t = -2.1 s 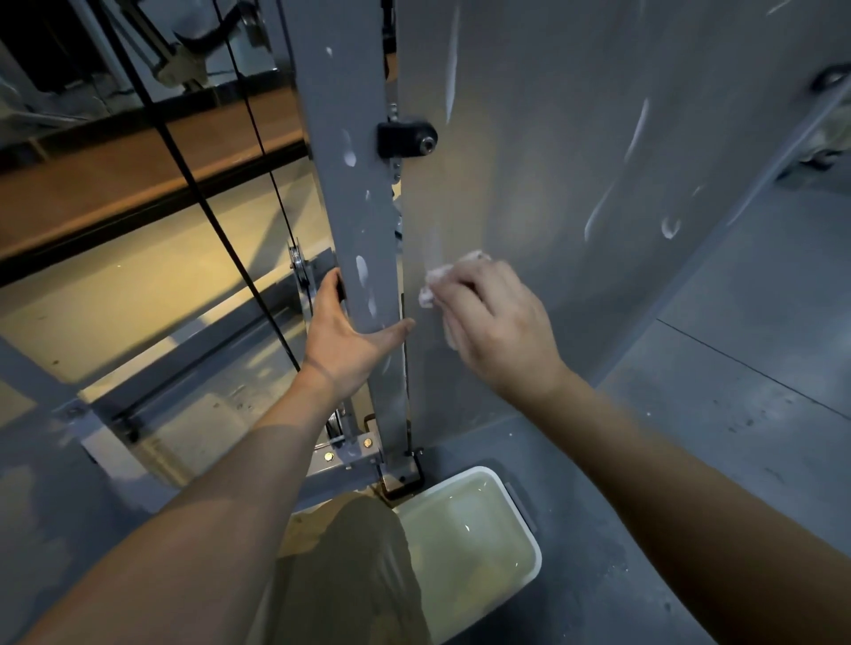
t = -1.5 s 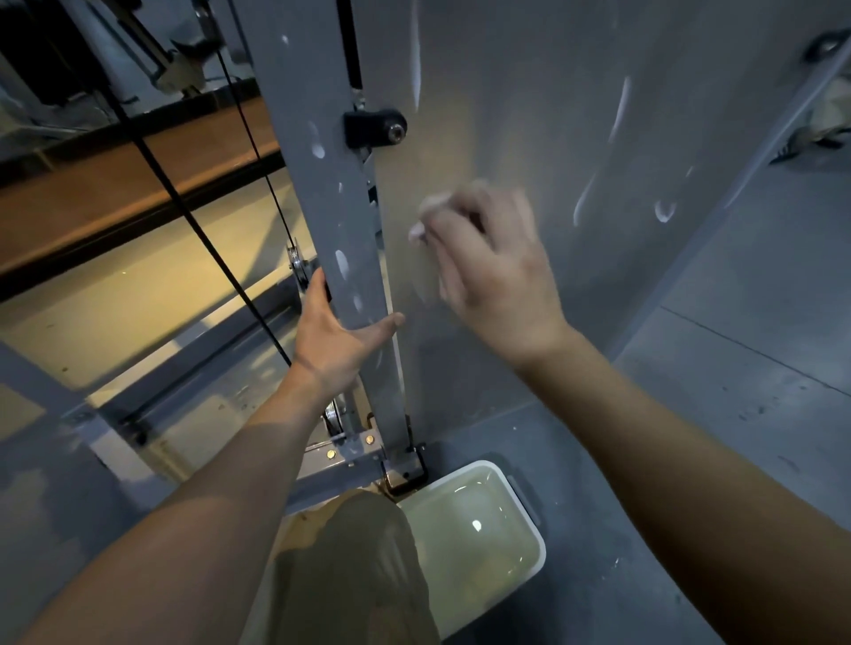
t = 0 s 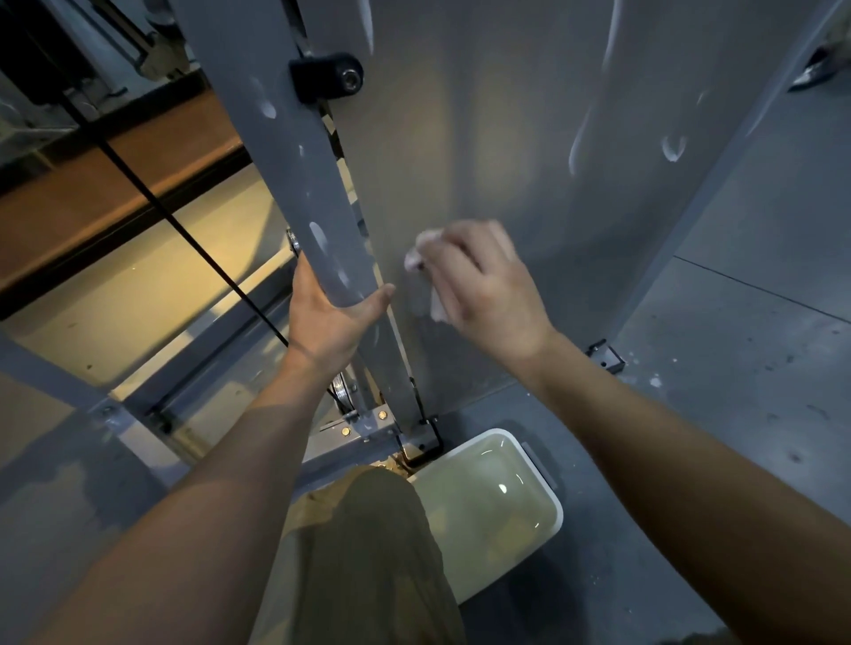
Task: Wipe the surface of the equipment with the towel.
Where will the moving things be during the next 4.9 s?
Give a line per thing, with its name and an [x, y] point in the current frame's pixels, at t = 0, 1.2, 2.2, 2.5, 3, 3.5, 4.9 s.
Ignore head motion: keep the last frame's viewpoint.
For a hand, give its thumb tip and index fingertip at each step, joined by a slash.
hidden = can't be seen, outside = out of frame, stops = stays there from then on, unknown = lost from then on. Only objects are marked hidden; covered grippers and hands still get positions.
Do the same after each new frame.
small white towel: [424, 261] [556, 195] [556, 168] [559, 163] [582, 118] [614, 97] outside
left hand: [393, 283]/[340, 248] [390, 289]/[353, 256] [385, 289]/[283, 233] [465, 221]/[457, 207] [482, 194]/[520, 116] [503, 198]/[529, 124] [502, 173]/[529, 94]
right hand: [446, 250]/[426, 246] [580, 189]/[570, 180] [587, 162]/[574, 146] [574, 166]/[565, 146] [587, 120]/[587, 119] [634, 105]/[636, 77] outside

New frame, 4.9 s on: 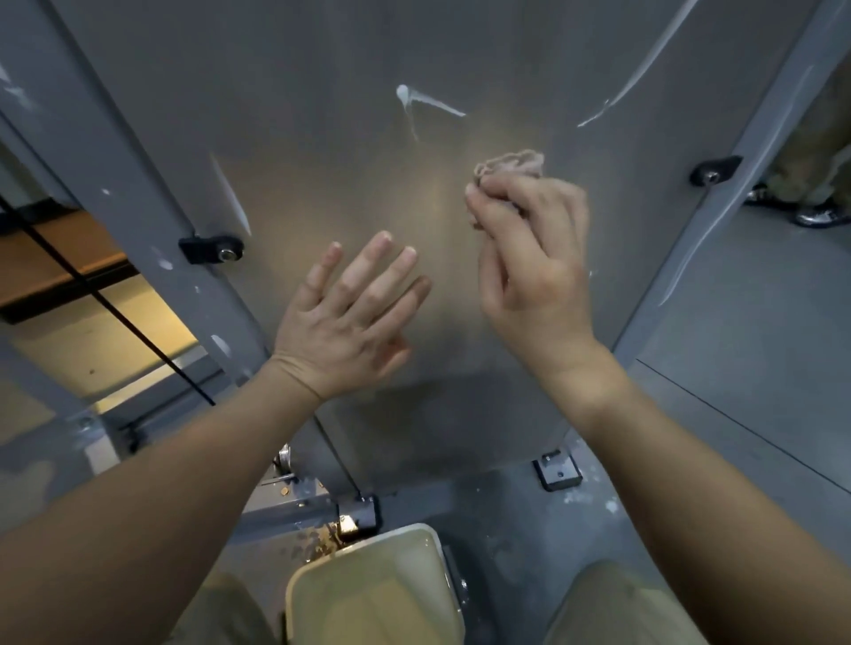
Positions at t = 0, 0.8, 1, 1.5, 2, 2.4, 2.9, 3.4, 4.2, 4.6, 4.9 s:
small white towel: [507, 170] [496, 189] [484, 248] [510, 162] [517, 290] [557, 321] [565, 326] [578, 337] [579, 340] [578, 339] [593, 331]
left hand: [396, 315]/[417, 261] [389, 325]/[397, 285] [387, 327]/[395, 285] [377, 332]/[393, 276] [430, 323]/[453, 265] [436, 318]/[458, 268] stops
right hand: [514, 214]/[484, 193] [494, 232]/[480, 193] [493, 279]/[468, 251] [518, 204]/[498, 165] [512, 312]/[511, 288] [555, 330]/[553, 321] [563, 332]/[568, 327] [584, 336]/[583, 337] [559, 339]/[587, 336] [579, 352]/[611, 334] [602, 342]/[602, 329]

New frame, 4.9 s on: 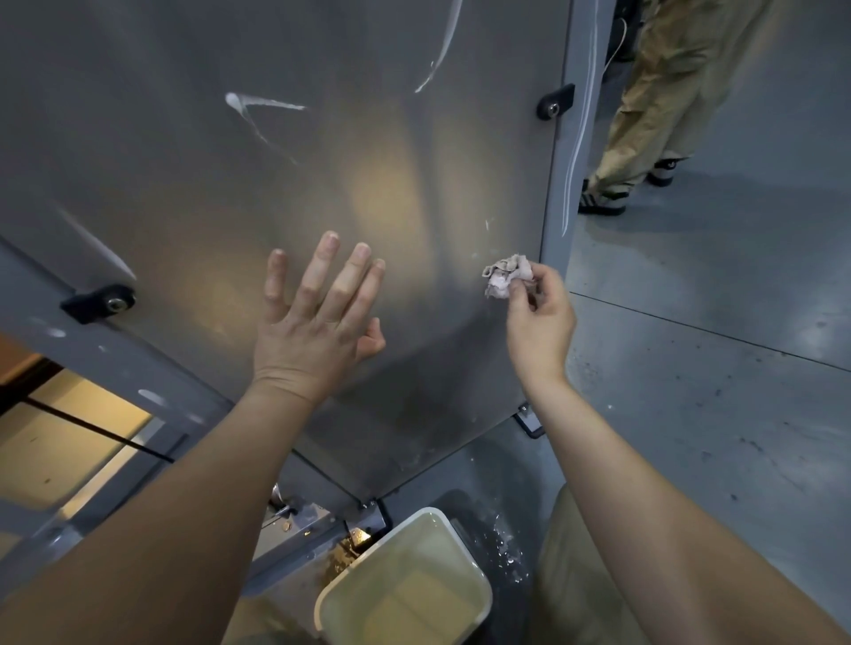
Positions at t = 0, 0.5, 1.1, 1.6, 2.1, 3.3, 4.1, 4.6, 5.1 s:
small white towel: [507, 275] [493, 225] [463, 283] [473, 284] [504, 297] [393, 267] [152, 250] [124, 249] outside
left hand: [363, 306]/[368, 254] [363, 307]/[370, 254] [362, 306]/[368, 254] [363, 306]/[368, 254] [364, 308]/[369, 255] [290, 338]/[296, 299] outside outside outside
right hand: [517, 282]/[513, 270] [504, 220]/[503, 216] [472, 300]/[462, 280] [486, 289]/[476, 287] [496, 302]/[495, 297] [403, 272]/[405, 255] [161, 254]/[159, 237] [155, 283]/[125, 282] [37, 201]/[15, 199]

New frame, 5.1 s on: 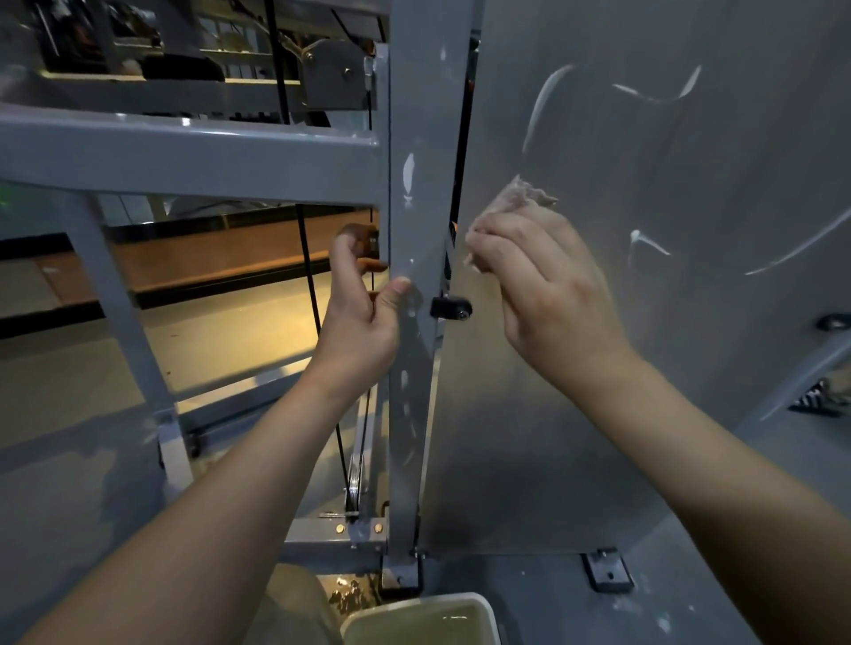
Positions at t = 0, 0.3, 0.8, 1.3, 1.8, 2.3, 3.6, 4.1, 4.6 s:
small white towel: [509, 206] [513, 297] [503, 220] [532, 201] [521, 171] [600, 15] [521, 122] [656, 62] [522, 117]
right hand: [505, 250]/[485, 241] [522, 328]/[499, 318] [507, 273]/[486, 255] [525, 263]/[504, 228] [518, 228]/[497, 200] [595, 87]/[575, 36] [530, 174]/[505, 155] [645, 136]/[615, 101] [534, 188]/[500, 163]

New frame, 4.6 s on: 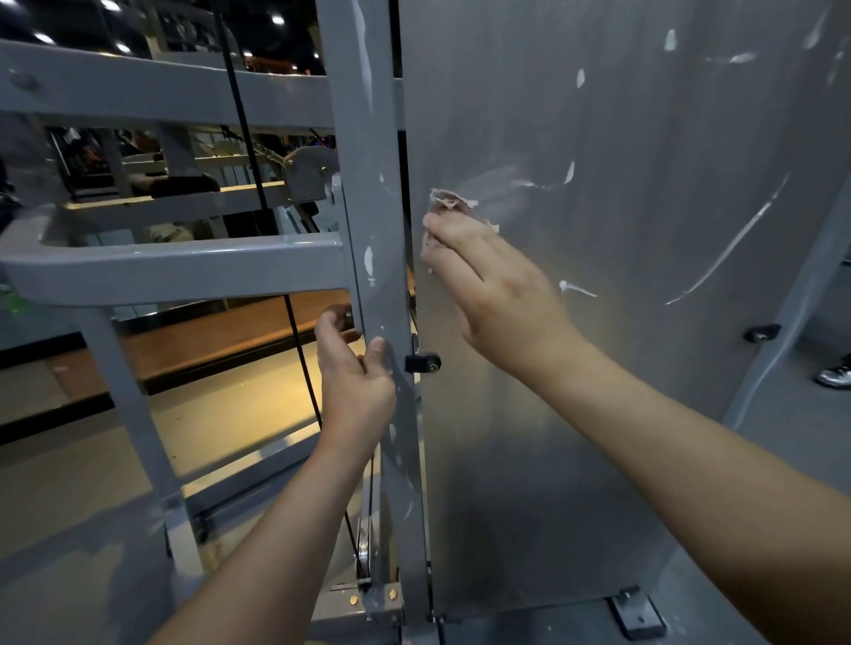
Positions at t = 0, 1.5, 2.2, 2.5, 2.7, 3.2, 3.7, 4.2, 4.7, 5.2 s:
small white towel: [449, 210] [587, 284] [599, 281] [616, 276] [603, 284] [575, 280] [556, 328] [602, 261] [648, 127] [530, 201]
left hand: [380, 338]/[341, 302] [495, 376]/[509, 294] [497, 382]/[511, 295] [493, 381]/[507, 294] [492, 378]/[507, 294] [491, 382]/[504, 294] [492, 385]/[507, 295] [491, 384]/[504, 293] [495, 387]/[505, 293] [498, 388]/[509, 295]
right hand: [468, 260]/[439, 244] [590, 325]/[566, 311] [611, 301]/[593, 287] [640, 277]/[644, 254] [613, 290]/[617, 272] [589, 300]/[590, 266] [575, 337]/[551, 319] [623, 269]/[595, 252] [664, 164]/[643, 119] [573, 220]/[533, 196]

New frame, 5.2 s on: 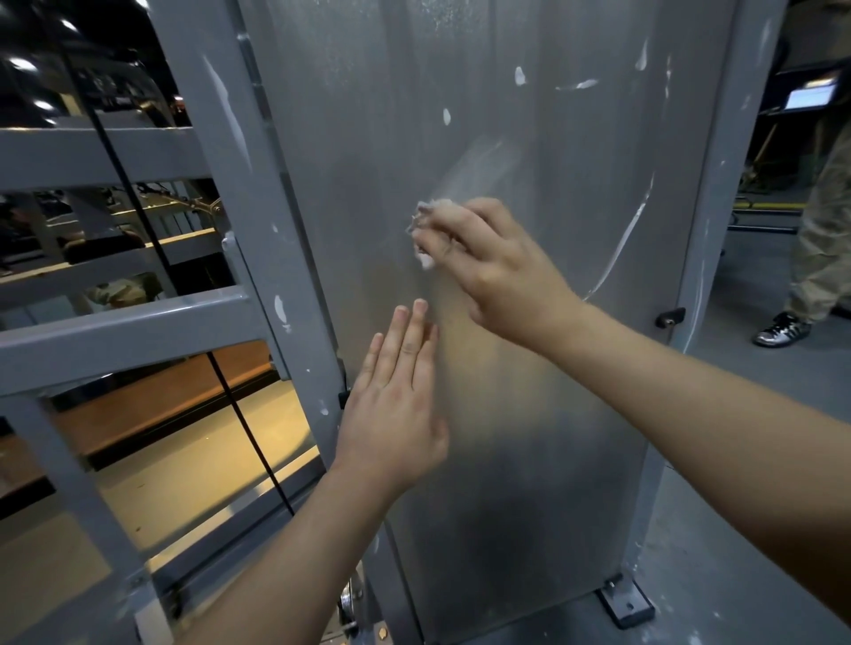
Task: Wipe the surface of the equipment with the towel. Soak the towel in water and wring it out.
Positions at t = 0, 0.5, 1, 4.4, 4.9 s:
small white towel: [425, 231] [511, 291] [500, 627] outside outside
left hand: [430, 411]/[426, 320] [443, 444]/[445, 390] [481, 629]/outside outside outside
right hand: [467, 244]/[428, 226] [534, 301]/[511, 281] [498, 642]/[498, 623] outside outside

